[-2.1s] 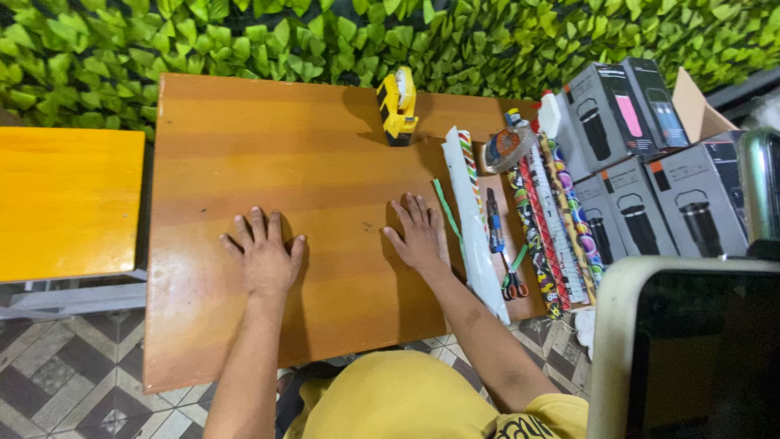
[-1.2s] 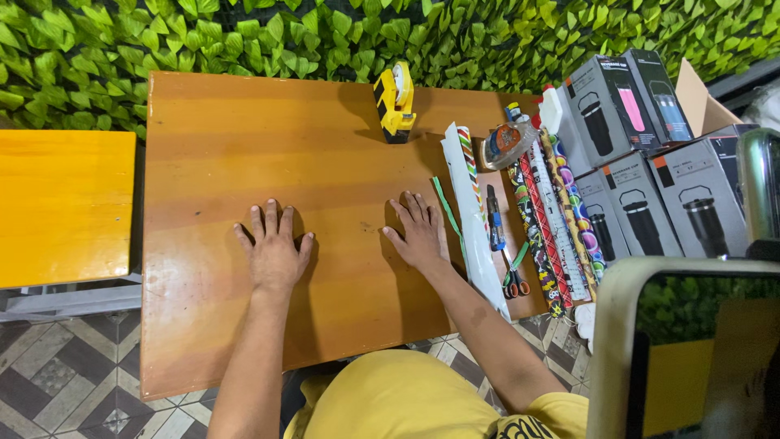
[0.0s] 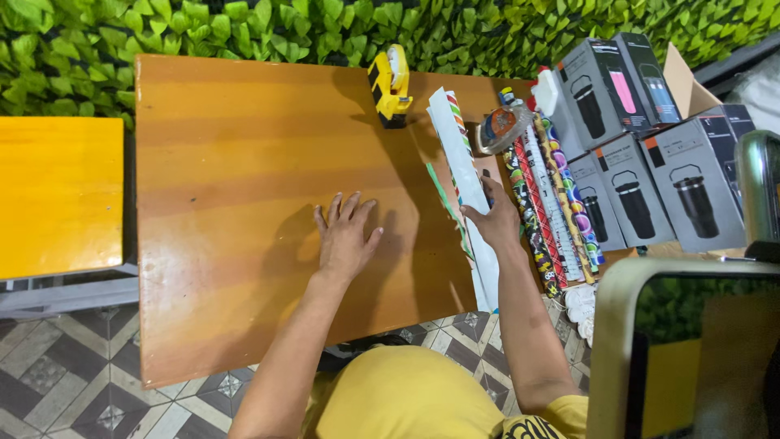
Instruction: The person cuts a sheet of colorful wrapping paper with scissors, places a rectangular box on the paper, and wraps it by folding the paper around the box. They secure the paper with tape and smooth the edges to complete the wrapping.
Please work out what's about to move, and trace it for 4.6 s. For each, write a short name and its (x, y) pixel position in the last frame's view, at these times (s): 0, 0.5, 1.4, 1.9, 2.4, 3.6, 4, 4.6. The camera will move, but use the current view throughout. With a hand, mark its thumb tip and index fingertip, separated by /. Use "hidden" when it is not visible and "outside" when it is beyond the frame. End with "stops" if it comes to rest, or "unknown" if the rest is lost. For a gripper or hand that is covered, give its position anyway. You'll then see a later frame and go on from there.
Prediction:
colorful chevron wrapping paper: (469, 201) (457, 209) (401, 217) (397, 205) (390, 190) (379, 217) (378, 219) (375, 227)
blue utility knife: (486, 183) (486, 183) (486, 183) (501, 187) (445, 211) (443, 202) (440, 203) (445, 209)
left hand: (377, 232)/(369, 204) (370, 233)/(359, 204) (392, 244)/(381, 210) (395, 240)/(373, 202) (380, 238)/(367, 193) (365, 249)/(366, 213) (357, 250)/(369, 215) (352, 252)/(367, 217)
right hand: (460, 209)/(484, 175) (451, 223)/(468, 185) (437, 218)/(440, 204) (490, 205)/(500, 187) (442, 239)/(437, 220) (434, 217)/(435, 206) (432, 216)/(433, 205) (441, 220)/(443, 210)

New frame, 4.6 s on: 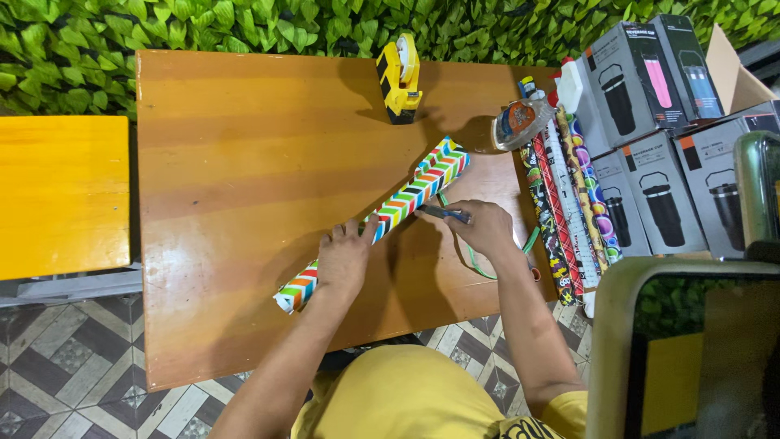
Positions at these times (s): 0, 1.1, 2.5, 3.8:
colorful chevron wrapping paper: (377, 224) (371, 216) (406, 228) (358, 184)
blue utility knife: (445, 213) (460, 199) (479, 217) (479, 217)
left hand: (353, 249)/(369, 214) (352, 227)/(341, 196) (359, 235)/(356, 196) (399, 193)/(383, 196)
right hand: (446, 220)/(448, 209) (457, 212)/(467, 195) (454, 194)/(449, 184) (381, 206)/(373, 186)

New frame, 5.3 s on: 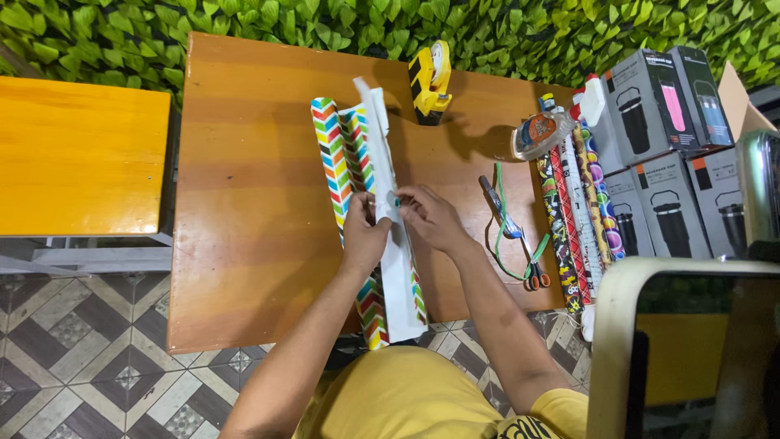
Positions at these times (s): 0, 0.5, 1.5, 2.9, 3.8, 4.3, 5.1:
colorful chevron wrapping paper: (372, 213) (351, 139) (349, 179) stops
blue utility knife: (501, 210) (501, 210) (494, 190) (397, 223) (402, 221) (407, 222) (399, 219)
left hand: (389, 218)/(378, 202) (377, 183)/(379, 180) (353, 223)/(350, 205) (363, 206)/(363, 202) (354, 206)/(353, 205) stops
right hand: (400, 215)/(396, 191) (407, 193)/(417, 170) (479, 204)/(493, 179) (392, 234)/(401, 227) (401, 232)/(409, 221) (408, 230)/(415, 219) (401, 229)/(408, 220)

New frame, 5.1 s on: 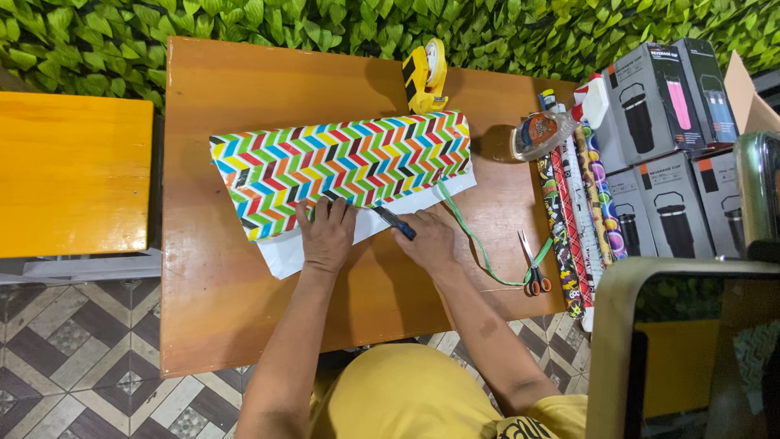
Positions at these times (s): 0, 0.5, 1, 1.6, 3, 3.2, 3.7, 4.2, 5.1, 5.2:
colorful chevron wrapping paper: (342, 180) (343, 183) (345, 183) (346, 184) (323, 154) (311, 142) (342, 140) (345, 177) (268, 191) (272, 191)
blue utility knife: (395, 222) (401, 224) (398, 223) (408, 221) (462, 230) stops
left hand: (351, 211)/(346, 209) (346, 211)/(348, 209) (347, 211)/(348, 209) (349, 210)/(348, 207) (376, 246)/(364, 202) (326, 228)/(306, 201) (306, 247)/(287, 196) (345, 222)/(331, 193) (324, 238)/(308, 201) (324, 240)/(307, 201)
right hand: (397, 230)/(404, 221) (404, 231)/(409, 219) (398, 230)/(406, 220) (406, 228)/(413, 220) (410, 104)/(410, 101) (420, 85)/(421, 78) (473, 84)/(492, 39) (447, 177)/(447, 152) (374, 222)/(370, 188) (379, 216)/(379, 183)

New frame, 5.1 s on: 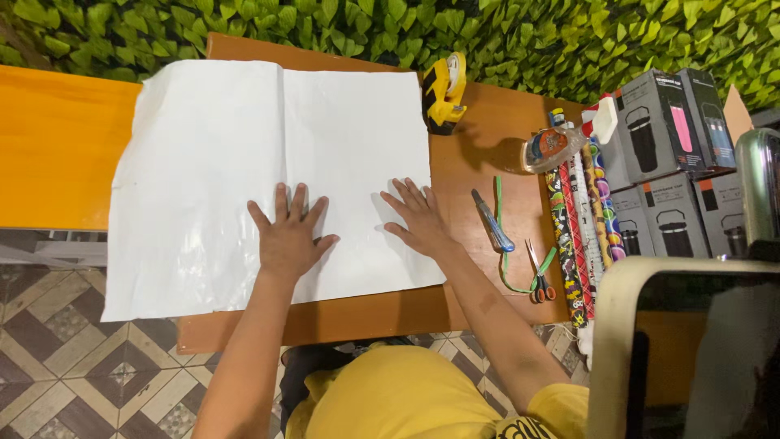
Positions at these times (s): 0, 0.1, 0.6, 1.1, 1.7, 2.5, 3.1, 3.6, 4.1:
colorful chevron wrapping paper: (280, 189) (283, 190) (272, 195) (290, 206) (282, 209) (337, 180) stops
blue utility knife: (494, 222) (494, 222) (494, 222) (494, 222) (494, 222) (494, 222) (494, 222) (494, 222) (533, 208)
yellow and black tape dispenser: (445, 94) (445, 94) (445, 94) (445, 94) (435, 94) (436, 101) (447, 107) (482, 89) (482, 89)
left hand: (334, 239)/(320, 201) (334, 241)/(319, 201) (381, 275)/(373, 216) (393, 289)/(382, 235) (389, 298)/(387, 237) (391, 287)/(380, 231) (391, 289)/(379, 231) (406, 281)/(395, 226) (444, 270)/(430, 220)
right hand: (384, 225)/(381, 191) (389, 220)/(391, 188) (434, 136)/(462, 106) (420, 130)/(425, 120) (436, 98)/(454, 80) (451, 119)/(466, 80) (434, 122)/(442, 98) (463, 153)/(484, 135) (501, 222)/(518, 205)

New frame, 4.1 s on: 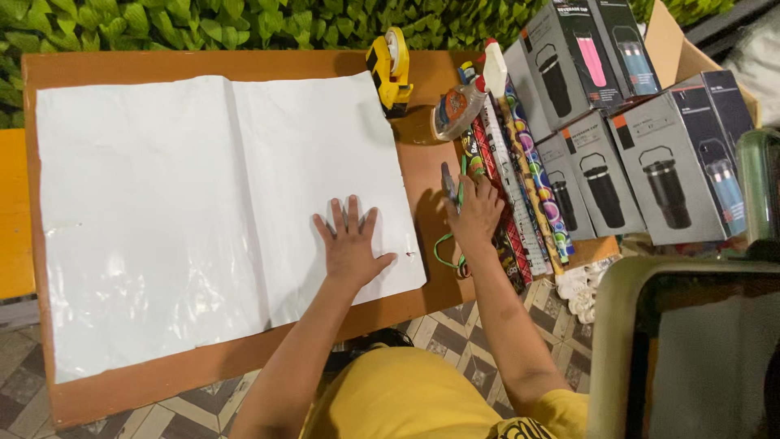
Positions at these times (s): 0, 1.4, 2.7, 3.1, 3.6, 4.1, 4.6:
blue utility knife: (450, 188) (442, 166) stops
green ribbon: (440, 249) (427, 187) stops
gray and black box with blue tumbler picture: (682, 159) (705, 133) (334, 158) (304, 153) stops
left hand: (393, 259)/(370, 210) (459, 216)/(452, 191) (309, 230)/(300, 217) (322, 242)/(296, 215) (316, 245)/(291, 226) (384, 273)/(377, 252) (514, 307)/(524, 284)
right hand: (442, 199)/(456, 179) (644, 203)/(739, 231) (369, 209)/(409, 179) (396, 188)/(407, 162) (382, 231)/(390, 197) (451, 257)/(469, 233) (558, 286)/(581, 268)

